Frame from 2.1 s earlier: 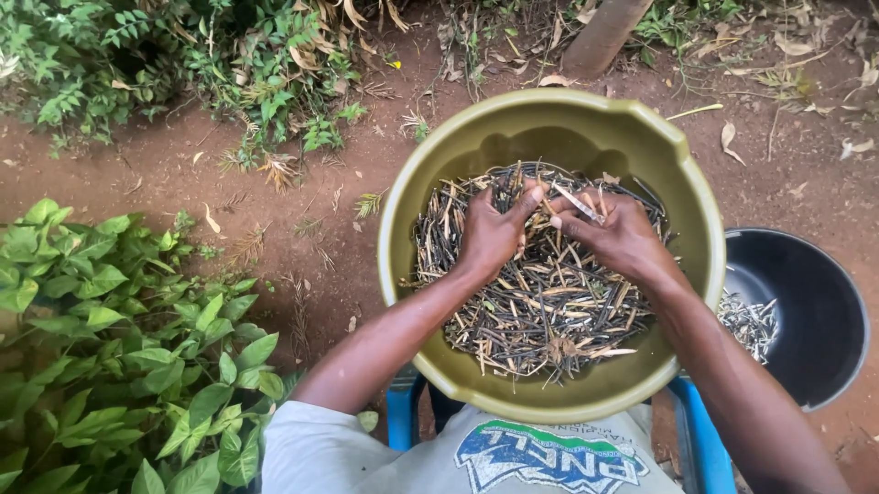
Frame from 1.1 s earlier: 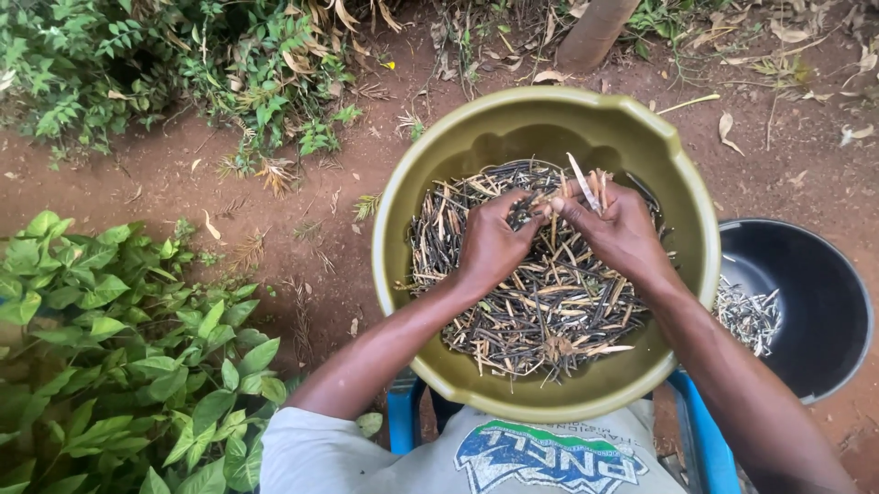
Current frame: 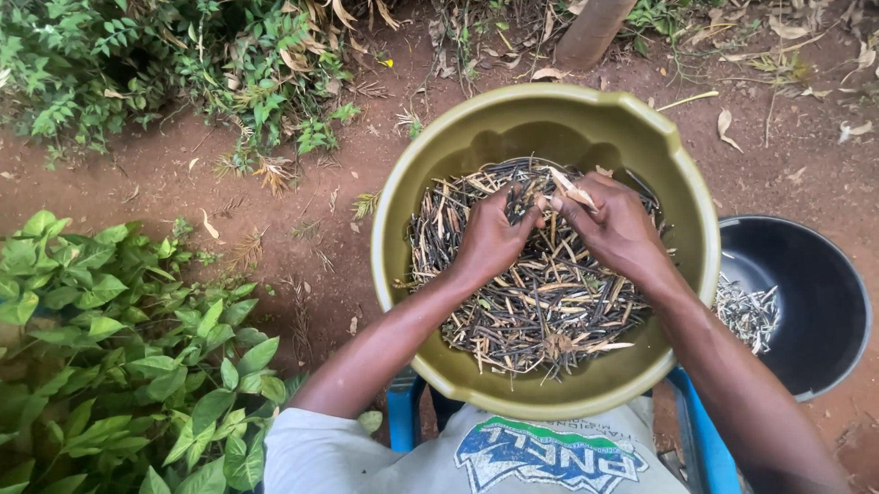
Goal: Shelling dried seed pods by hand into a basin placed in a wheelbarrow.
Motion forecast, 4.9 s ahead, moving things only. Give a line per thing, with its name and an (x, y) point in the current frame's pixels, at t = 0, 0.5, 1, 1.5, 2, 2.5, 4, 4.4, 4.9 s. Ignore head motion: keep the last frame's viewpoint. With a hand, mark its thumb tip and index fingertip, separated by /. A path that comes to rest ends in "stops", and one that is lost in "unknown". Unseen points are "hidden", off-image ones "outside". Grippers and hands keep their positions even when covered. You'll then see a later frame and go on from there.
handful of dark dried seed pods: (519, 202) (519, 199) (517, 199) (501, 193) stops
left hand: (541, 210)/(541, 216) (536, 216)/(540, 213) (539, 215)/(534, 211) (531, 208)/(525, 197) stops
right hand: (558, 204)/(570, 211) (563, 202)/(576, 213) (560, 204)/(566, 212) (542, 211)/(546, 203) (540, 214)/(545, 204) (540, 218)/(542, 211) (549, 220)/(551, 209) (551, 225)/(555, 215) (548, 223)/(559, 212)

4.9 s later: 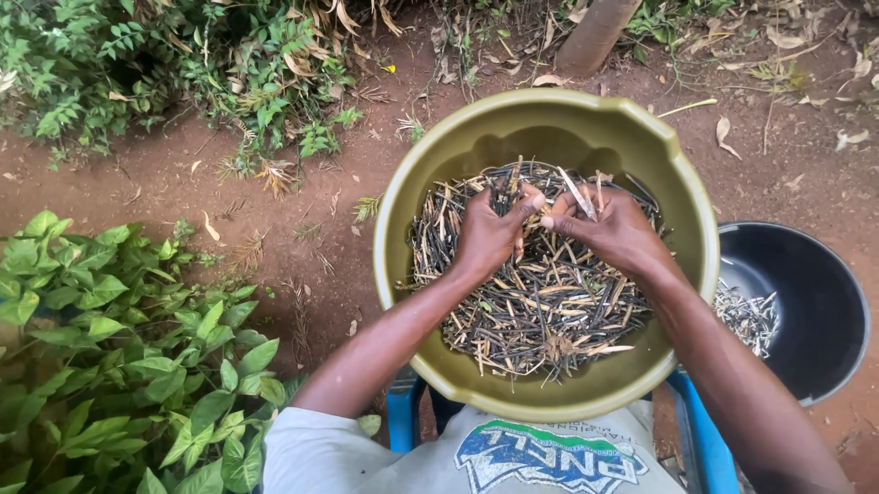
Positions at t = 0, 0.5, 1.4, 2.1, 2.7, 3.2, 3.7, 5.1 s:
bunch of pale empty pod husks: (581, 196) (587, 192) (592, 196) (584, 189) (607, 161) (647, 160) (599, 185) (582, 195)
handful of dark dried seed pods: (505, 198) (511, 198) (504, 199) (507, 199) (529, 210) (523, 209) (513, 207) (496, 195)
left hand: (529, 203)/(526, 201) (538, 208)/(536, 206) (535, 214)/(529, 202) (533, 216)/(528, 212) (555, 224)/(548, 225) (560, 245)/(539, 228) (538, 216)/(530, 207) (529, 198)/(523, 203)
right hand: (547, 227)/(557, 216) (545, 220)/(553, 199) (553, 214)/(553, 204) (550, 201)/(547, 209) (588, 173)/(573, 179) (605, 164)/(603, 163) (549, 194)/(551, 184) (537, 211)/(540, 205)

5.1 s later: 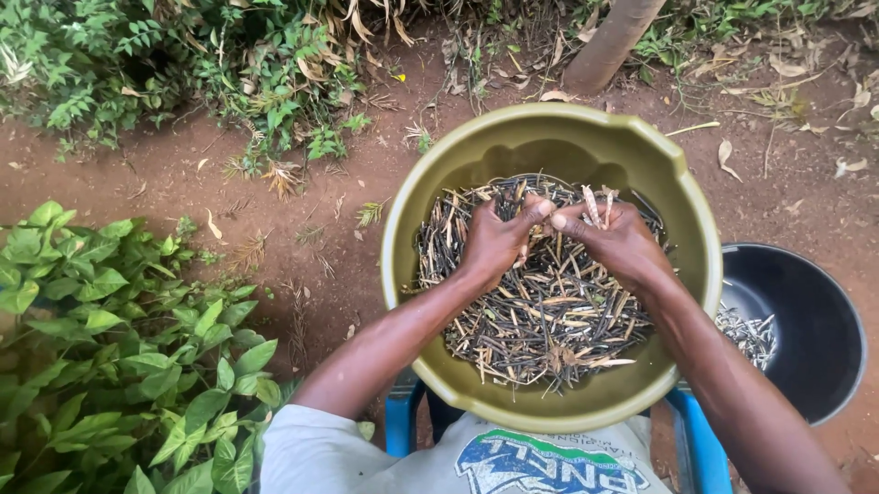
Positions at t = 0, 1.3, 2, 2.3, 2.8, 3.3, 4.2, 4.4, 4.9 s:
handful of dark dried seed pods: (508, 204) (513, 204) (520, 208) (521, 209) (517, 206) (516, 206) (515, 205) (512, 206) (526, 210)
right hand: (549, 221)/(553, 216) (557, 214)/(561, 208) (545, 238)/(553, 216) (555, 221)/(560, 213) (562, 223)/(566, 210) (555, 226)/(557, 216) (565, 225)/(565, 223) (561, 211)/(560, 203) (568, 215)/(566, 209)

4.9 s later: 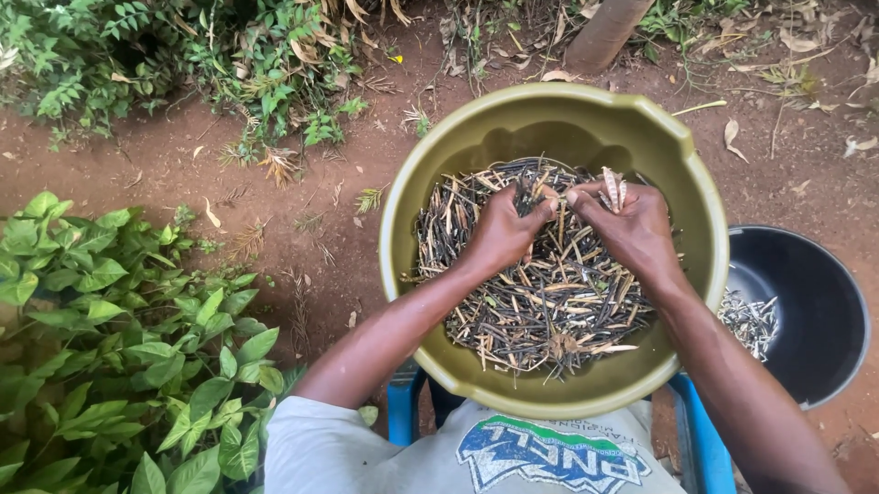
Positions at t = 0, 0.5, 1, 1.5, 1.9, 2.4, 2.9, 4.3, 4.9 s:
bunch of pale empty pod husks: (614, 191) (600, 198) (603, 197) (596, 198) (597, 204) (615, 184) (603, 186) (846, 311) hidden
handful of dark dried seed pods: (526, 196) (525, 197) (515, 196) (518, 194) (514, 194) (508, 190) (522, 192) (526, 182) (492, 171)
left hand: (541, 209)/(541, 207) (536, 221)/(543, 216) (537, 207)/(540, 208) (536, 204)/(536, 210) (537, 214)/(534, 211) (533, 201)/(532, 203) (542, 213)/(535, 203) (563, 188)/(505, 175) (518, 158)/(523, 171)
right hand: (569, 200)/(567, 194) (570, 217)/(570, 211) (568, 222)/(566, 212) (562, 225)/(565, 222) (556, 216)/(557, 211) (579, 195)/(572, 194) (559, 210)/(551, 189) (827, 286)/(839, 297) (526, 249)/(540, 231)

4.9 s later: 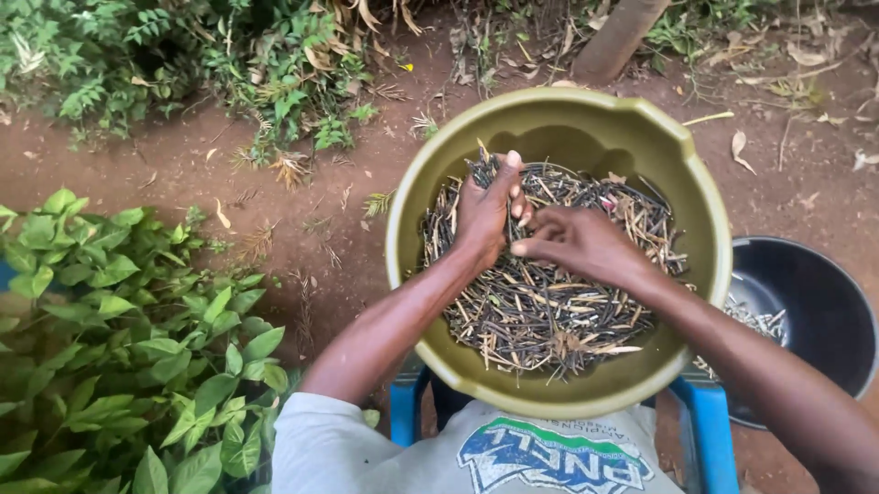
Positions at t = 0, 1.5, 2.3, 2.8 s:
handful of dark dried seed pods: (485, 172) (524, 187) (505, 171) (515, 186)
left hand: (511, 159)/(516, 172) (554, 192)/(551, 190) (525, 171)/(522, 175) (545, 207)/(538, 201)
right hand: (519, 250)/(534, 232) (562, 219)/(551, 237) (575, 206)/(561, 204) (565, 222)/(561, 202)

